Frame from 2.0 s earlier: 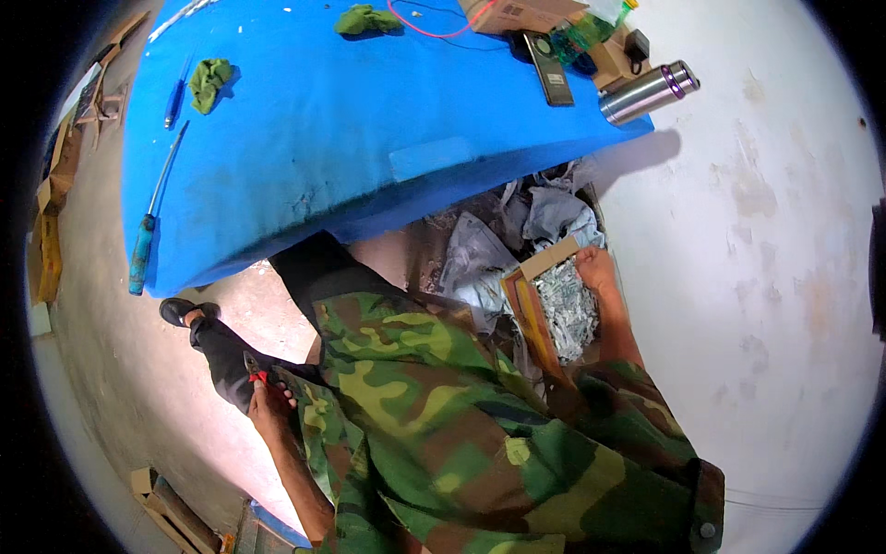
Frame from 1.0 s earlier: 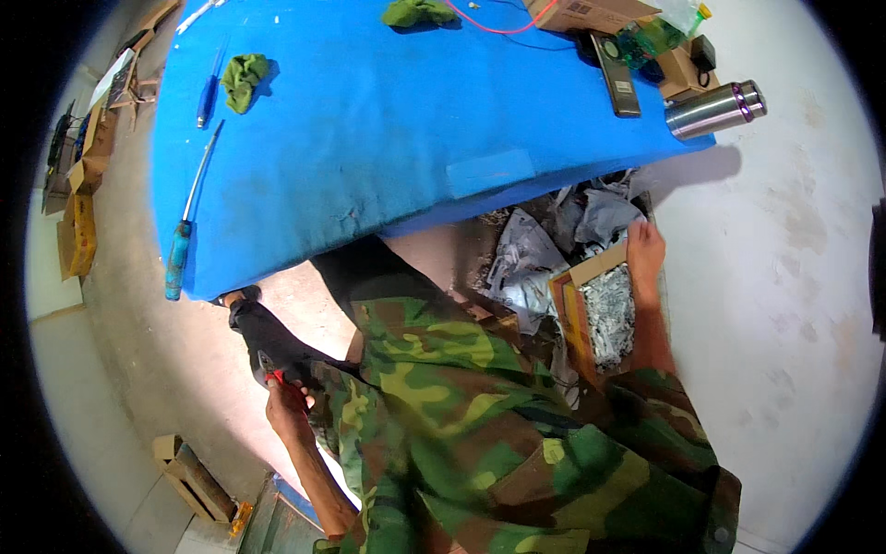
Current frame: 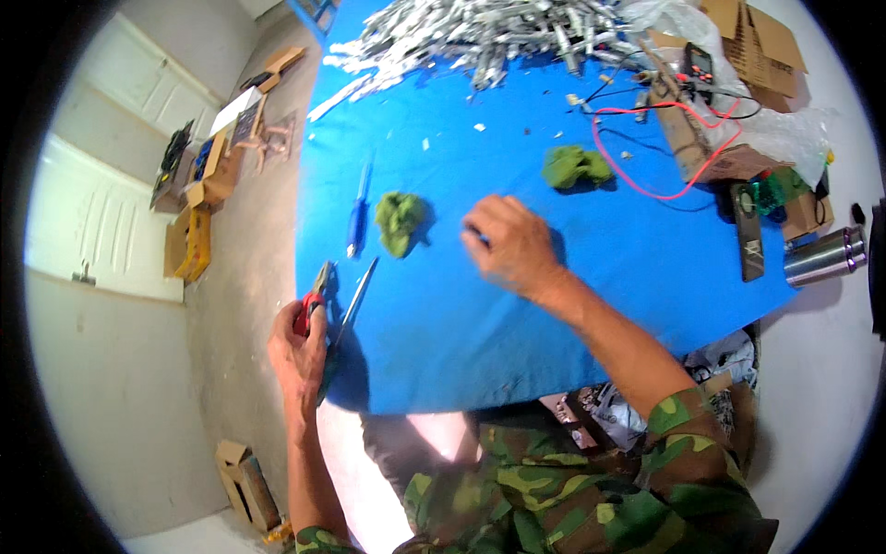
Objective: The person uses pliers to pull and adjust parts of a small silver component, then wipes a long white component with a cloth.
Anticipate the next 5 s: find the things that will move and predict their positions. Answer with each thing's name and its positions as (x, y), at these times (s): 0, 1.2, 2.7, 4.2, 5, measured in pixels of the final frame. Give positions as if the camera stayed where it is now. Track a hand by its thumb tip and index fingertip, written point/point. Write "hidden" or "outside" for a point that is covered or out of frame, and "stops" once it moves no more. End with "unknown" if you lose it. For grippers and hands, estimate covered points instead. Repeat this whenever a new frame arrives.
long white component: (336, 98) (336, 98) (336, 98) (341, 96) (326, 137)
left hand: (319, 310)/(303, 304) (326, 301)/(308, 298) (325, 301)/(308, 297) (323, 123)/(311, 110) (310, 172)/(306, 176)

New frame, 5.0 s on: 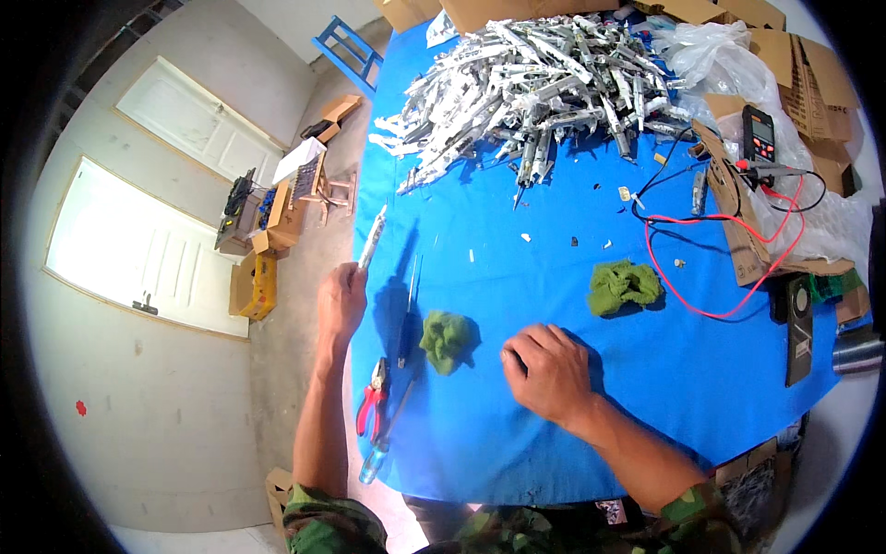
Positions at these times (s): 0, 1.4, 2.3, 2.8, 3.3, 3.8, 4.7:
long white component: (372, 240) (437, 464) (475, 443) (486, 439) (497, 434) (518, 432) (502, 433)
green cloth: (444, 339) (444, 339) (431, 338) (495, 408) (450, 415) (481, 415) (462, 408)
left hand: (361, 272)/(358, 273) (431, 460)/(418, 442) (433, 341)/(425, 323) (496, 411)/(489, 396) (448, 412)/(441, 404) (481, 412)/(474, 405) (461, 415)/(455, 410)
right hand: (511, 354)/(514, 352) (477, 432)/(474, 411) (488, 420)/(489, 404) (513, 406)/(506, 393) (503, 407)/(502, 395) (508, 404)/(502, 395) (500, 403)/(498, 392)

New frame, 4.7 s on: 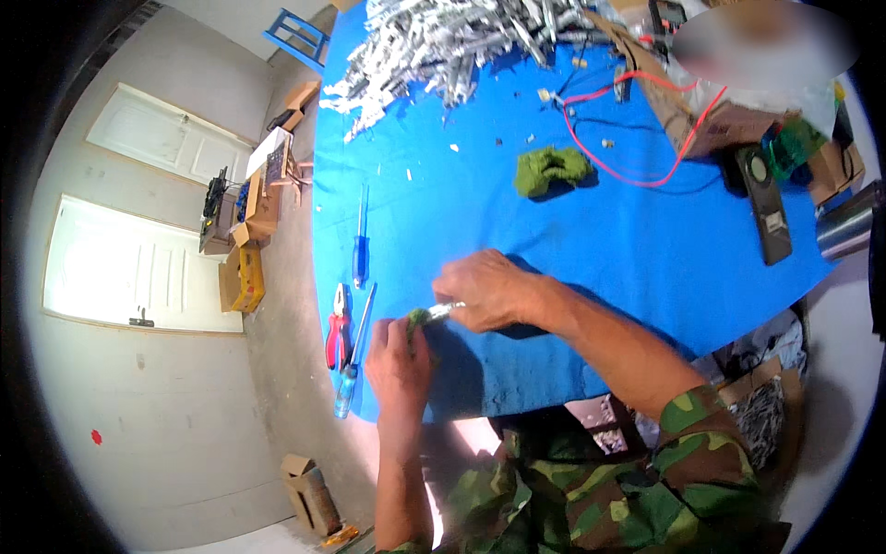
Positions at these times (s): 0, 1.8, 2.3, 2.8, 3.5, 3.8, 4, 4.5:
long white component: (435, 313) (466, 368) (461, 358) (457, 356) (469, 363) (456, 358) (456, 360) (466, 363)
green cloth: (417, 320) (433, 363) (468, 363) (476, 377) (429, 349) (477, 376) (481, 374) (430, 349)
left hand: (417, 327)/(410, 321) (443, 369)/(436, 364) (471, 369)/(461, 368) (479, 381)/(468, 378) (435, 355)/(427, 355) (482, 385)/(474, 382) (487, 384)/(478, 380) (438, 355)/(428, 358)
right hand: (454, 311)/(452, 302) (493, 386)/(487, 367) (501, 376)/(492, 358) (503, 379)/(493, 362) (497, 378)/(489, 363) (501, 374)/(492, 362) (500, 376)/(491, 364) (496, 382)/(490, 367)

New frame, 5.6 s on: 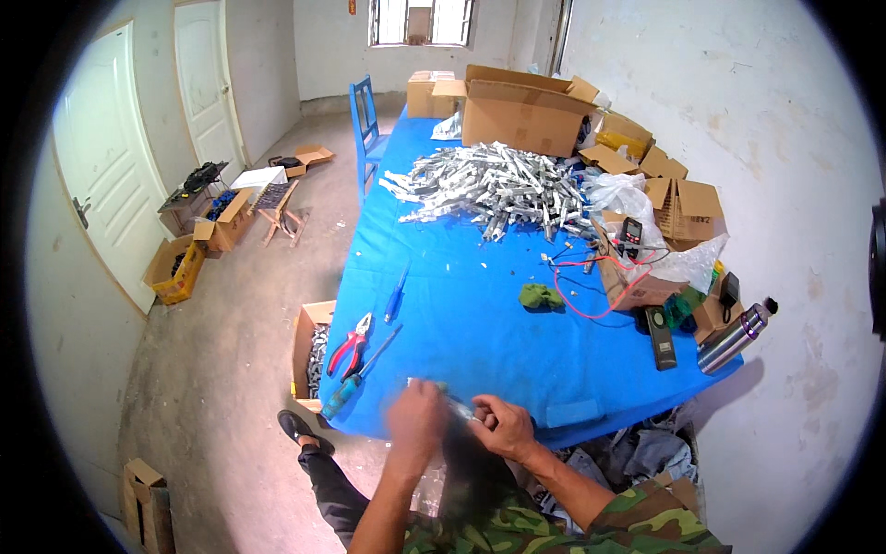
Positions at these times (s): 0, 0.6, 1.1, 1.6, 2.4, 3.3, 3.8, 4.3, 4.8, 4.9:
green cloth: (440, 388) (431, 385) (479, 412) (443, 391) (443, 390) (442, 395) (453, 403) (424, 389) (470, 406) (464, 405)
left hand: (444, 395)/(432, 396) (430, 394)/(422, 394) (474, 422)/(464, 420) (439, 394)/(432, 395) (441, 394)/(432, 395) (439, 398)/(432, 394) (454, 406)/(446, 400) (423, 386)/(415, 386) (469, 413)/(464, 404) (465, 410)/(460, 402)

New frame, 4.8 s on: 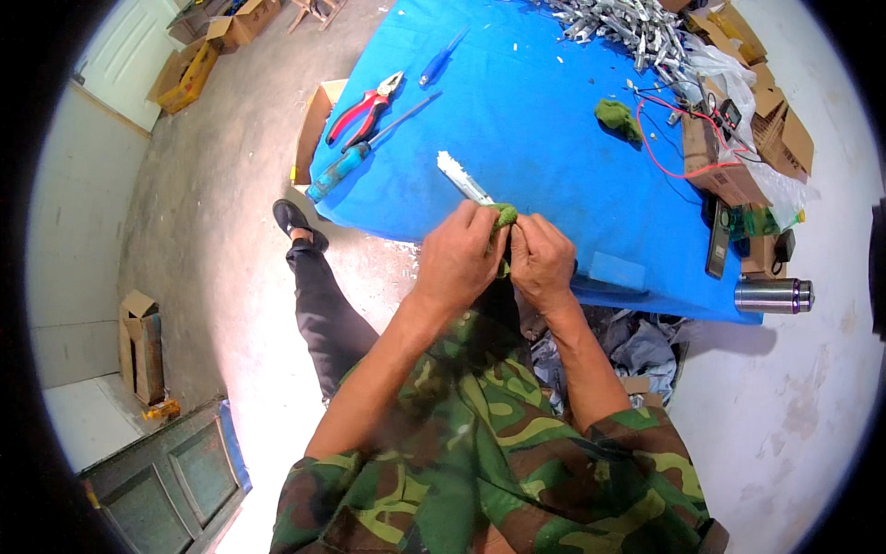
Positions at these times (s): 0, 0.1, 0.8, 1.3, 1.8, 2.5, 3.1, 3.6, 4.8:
green cloth: (504, 217) (497, 213) (458, 185) (465, 182) (502, 208) (461, 180) (481, 185) (458, 175) (502, 211)
left hand: (500, 226)/(497, 212) (497, 220)/(492, 208) (458, 183)/(447, 177) (465, 182)/(453, 177) (501, 218)/(493, 206) (463, 178)/(451, 171) (481, 192)/(471, 186) (458, 173)/(450, 176) (506, 226)/(500, 210)

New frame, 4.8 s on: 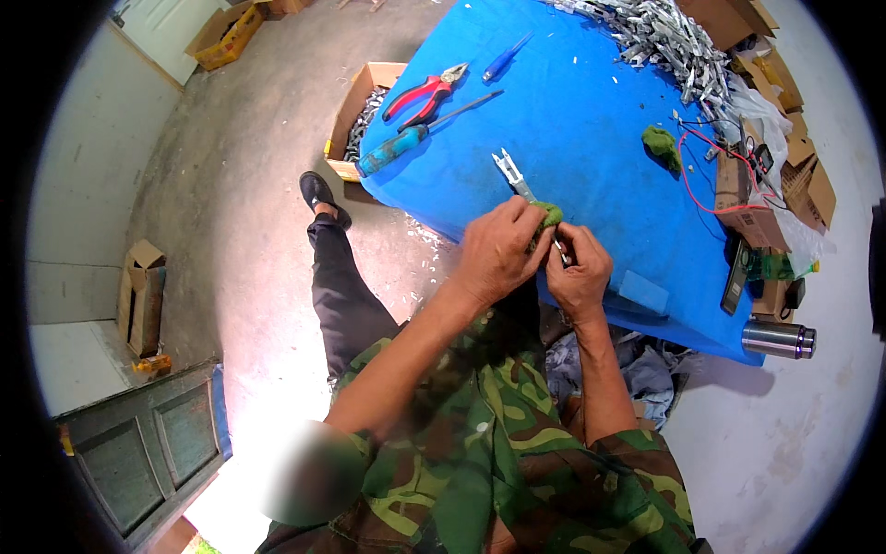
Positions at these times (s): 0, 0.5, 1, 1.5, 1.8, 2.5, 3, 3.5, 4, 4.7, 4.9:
green cloth: (548, 216) (508, 183) (552, 217) (508, 184) (538, 202) (515, 188) (551, 217) (520, 189) (555, 213) stops
left hand: (549, 232)/(546, 215) (510, 176)/(498, 177) (550, 232)/(548, 218) (507, 183)/(497, 178) (535, 216)/(532, 204) (515, 189)/(507, 177) (543, 234)/(545, 219) (519, 194)/(514, 182) (550, 222)/(546, 209) (551, 236)/(551, 218) (545, 226)/(543, 212)

